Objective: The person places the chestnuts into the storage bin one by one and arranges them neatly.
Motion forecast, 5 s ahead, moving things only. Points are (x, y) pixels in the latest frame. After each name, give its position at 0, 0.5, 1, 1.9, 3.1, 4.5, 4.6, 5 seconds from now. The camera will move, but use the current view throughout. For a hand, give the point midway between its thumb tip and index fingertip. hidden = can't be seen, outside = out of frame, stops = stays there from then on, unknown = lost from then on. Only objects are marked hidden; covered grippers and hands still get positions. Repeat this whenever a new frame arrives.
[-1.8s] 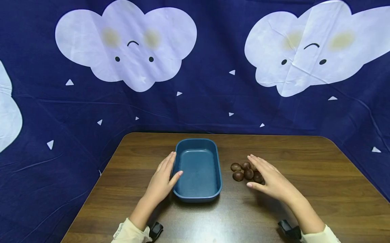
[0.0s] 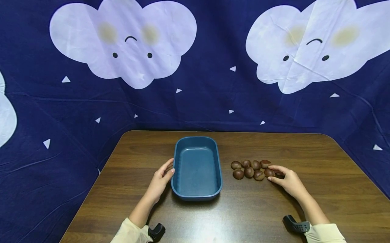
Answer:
brown chestnut: (269, 173) (270, 171) (262, 163) (218, 158) (189, 179) (190, 186) stops
right hand: (269, 173) (270, 171) (263, 163) (217, 160) (188, 181) (186, 173) (188, 169) (204, 162)

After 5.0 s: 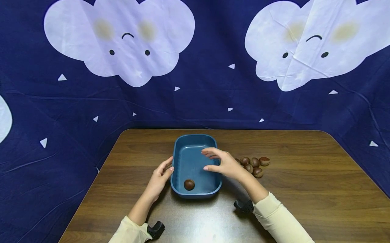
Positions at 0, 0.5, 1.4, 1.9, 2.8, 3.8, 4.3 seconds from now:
brown chestnut: (258, 172) (258, 172) (258, 172) (258, 173) (258, 172) (240, 159) (213, 158)
right hand: (203, 160) (230, 159) (256, 169) (256, 172) (257, 171) (238, 159) (211, 160)

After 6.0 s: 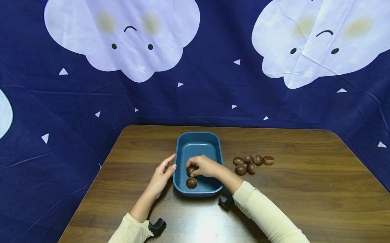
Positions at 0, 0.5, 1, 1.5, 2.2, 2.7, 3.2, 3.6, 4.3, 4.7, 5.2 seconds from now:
brown chestnut: (251, 168) (251, 168) (251, 168) (251, 168) (251, 168) (251, 168) (251, 168) (251, 169) (250, 164) (239, 157) (221, 152)
right hand: (189, 172) (189, 172) (189, 162) (205, 156) (240, 158) (249, 164) (251, 168) (251, 168) (249, 164) (239, 157) (220, 153)

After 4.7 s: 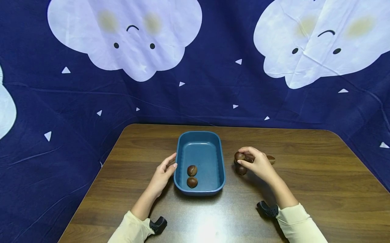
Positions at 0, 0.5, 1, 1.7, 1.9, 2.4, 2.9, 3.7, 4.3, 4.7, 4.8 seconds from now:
brown chestnut: (239, 157) (222, 152) (205, 152) (193, 157) (193, 159) stops
right hand: (240, 157) (221, 152) (204, 153) (191, 159) (191, 160) (191, 162) (190, 156) (208, 147) (230, 154) (236, 161) (237, 163)

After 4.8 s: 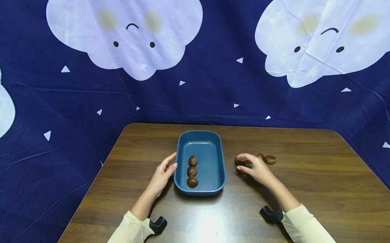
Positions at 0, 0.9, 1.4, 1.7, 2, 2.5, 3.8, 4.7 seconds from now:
brown chestnut: (241, 170) (242, 169) (242, 168) (239, 160) (235, 154) (221, 147) (196, 148) (194, 152)
right hand: (238, 163) (240, 169) (240, 167) (237, 161) (233, 156) (218, 147) (193, 149) (191, 154)

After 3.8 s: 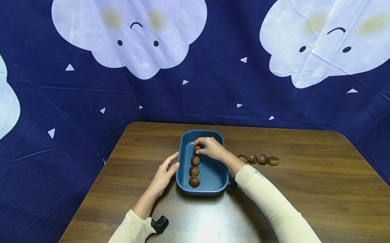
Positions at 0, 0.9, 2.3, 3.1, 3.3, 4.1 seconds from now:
right hand: (195, 149) (194, 153) (214, 142) (262, 147) (269, 151) (272, 160)

